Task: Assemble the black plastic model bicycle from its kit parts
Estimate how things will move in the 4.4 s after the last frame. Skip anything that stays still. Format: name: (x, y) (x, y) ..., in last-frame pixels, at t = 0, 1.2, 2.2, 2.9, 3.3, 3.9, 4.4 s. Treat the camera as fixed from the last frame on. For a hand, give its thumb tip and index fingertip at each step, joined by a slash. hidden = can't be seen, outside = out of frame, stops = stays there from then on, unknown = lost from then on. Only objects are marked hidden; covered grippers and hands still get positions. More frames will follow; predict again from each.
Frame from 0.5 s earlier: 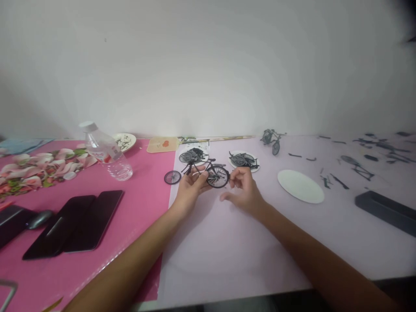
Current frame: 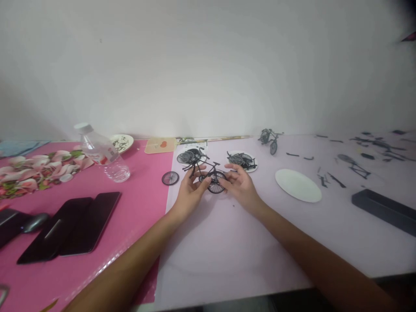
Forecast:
partly assembled black model bicycle: (205, 174) (186, 157) (178, 154) (174, 152) (178, 153) (187, 158) (184, 158)
left hand: (212, 178)/(205, 168) (195, 167)/(187, 161) (189, 164)/(178, 157) (186, 162)/(172, 155) (188, 165)/(177, 157) (194, 170)/(184, 162) (193, 169)/(183, 161)
right hand: (220, 179)/(227, 168) (241, 163)/(242, 160) (234, 174)/(231, 175) (240, 173)/(237, 175) (238, 181)/(237, 180) (235, 177)/(235, 180) (239, 173)/(238, 178)

